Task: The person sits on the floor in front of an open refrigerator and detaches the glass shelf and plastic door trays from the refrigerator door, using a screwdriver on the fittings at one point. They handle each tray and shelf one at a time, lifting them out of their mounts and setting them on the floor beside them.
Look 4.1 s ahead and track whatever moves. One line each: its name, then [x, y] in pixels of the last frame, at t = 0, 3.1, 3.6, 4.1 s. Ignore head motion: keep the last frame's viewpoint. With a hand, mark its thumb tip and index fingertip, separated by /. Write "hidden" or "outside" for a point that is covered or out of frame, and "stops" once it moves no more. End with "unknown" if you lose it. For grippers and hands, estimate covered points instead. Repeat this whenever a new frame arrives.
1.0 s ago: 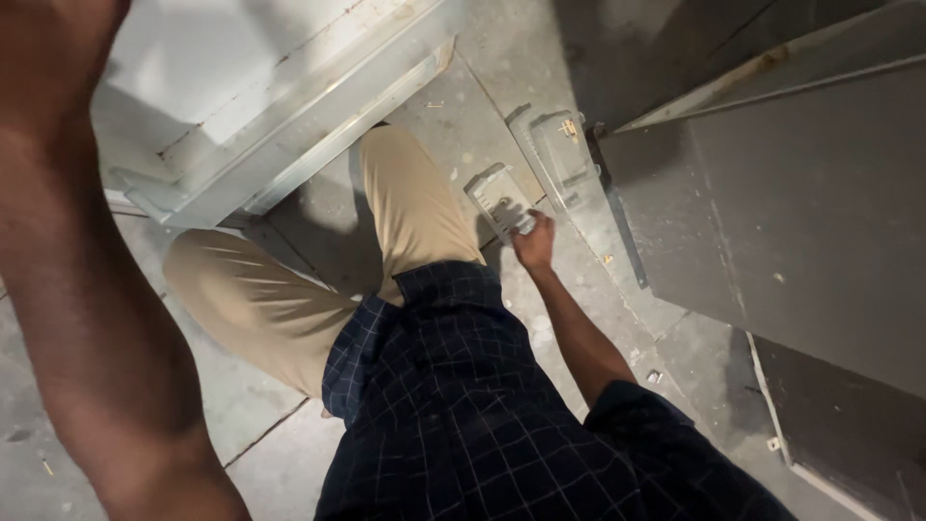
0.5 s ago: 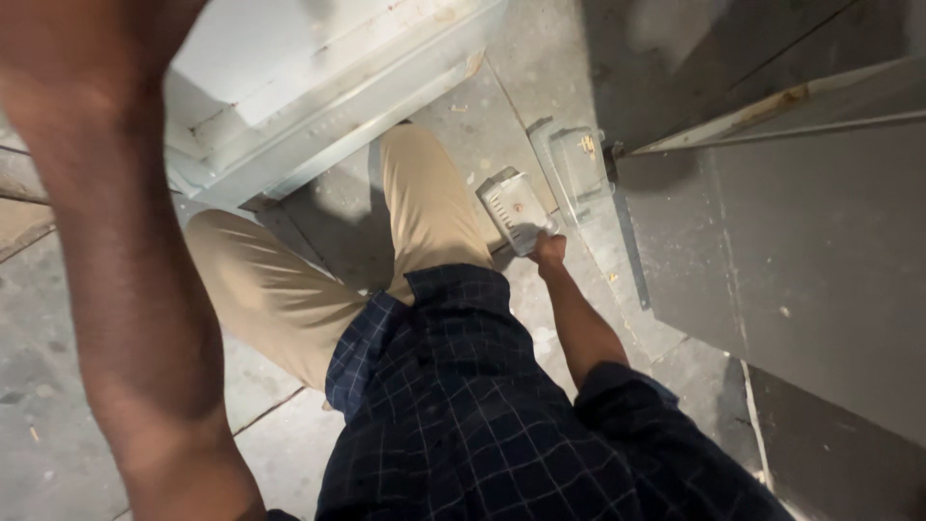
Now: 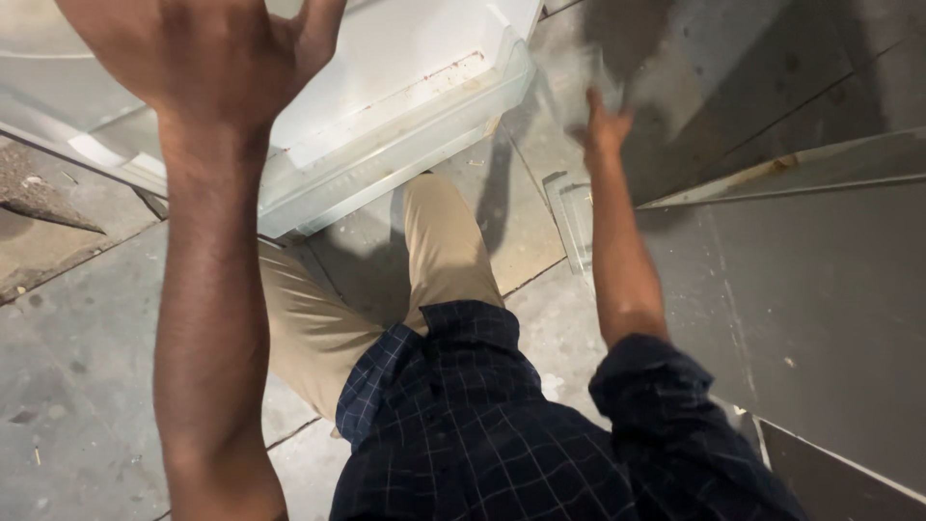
clear slotted plastic door tray: [570, 87] [509, 257] [509, 257] hidden
small clear plastic door tray: [576, 221] [595, 46] [544, 214] [535, 218]
right hand: [587, 72]/[623, 80] [571, 74]/[625, 57] [559, 226]/[546, 224] [514, 270]/[509, 279]

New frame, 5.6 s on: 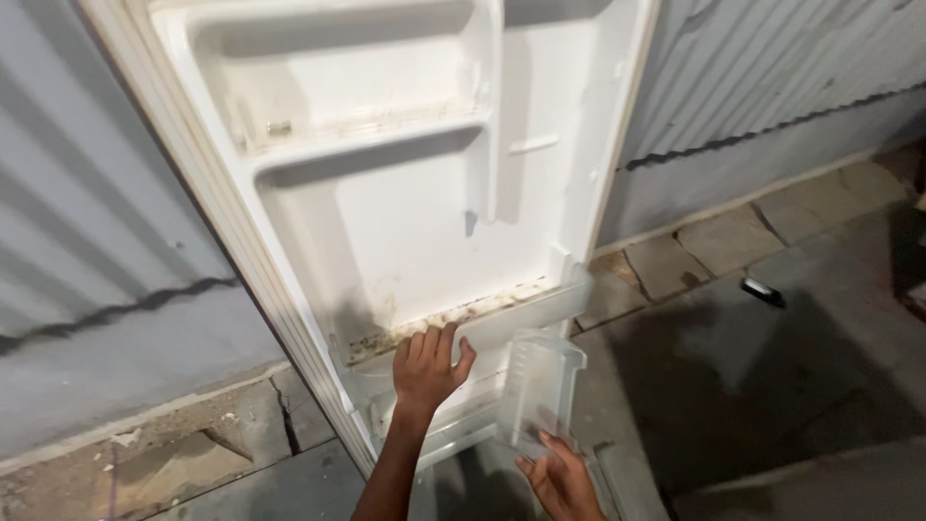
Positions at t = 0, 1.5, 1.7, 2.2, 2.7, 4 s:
clear slotted plastic door tray: [538, 391] outside outside outside [598, 467] [559, 194]
left hand: [459, 338]/[450, 326] outside outside outside [489, 518]/[463, 455] [488, 244]/[473, 258]
right hand: [546, 436]/[541, 416] outside outside outside [712, 443]/[671, 415] [614, 199]/[598, 197]

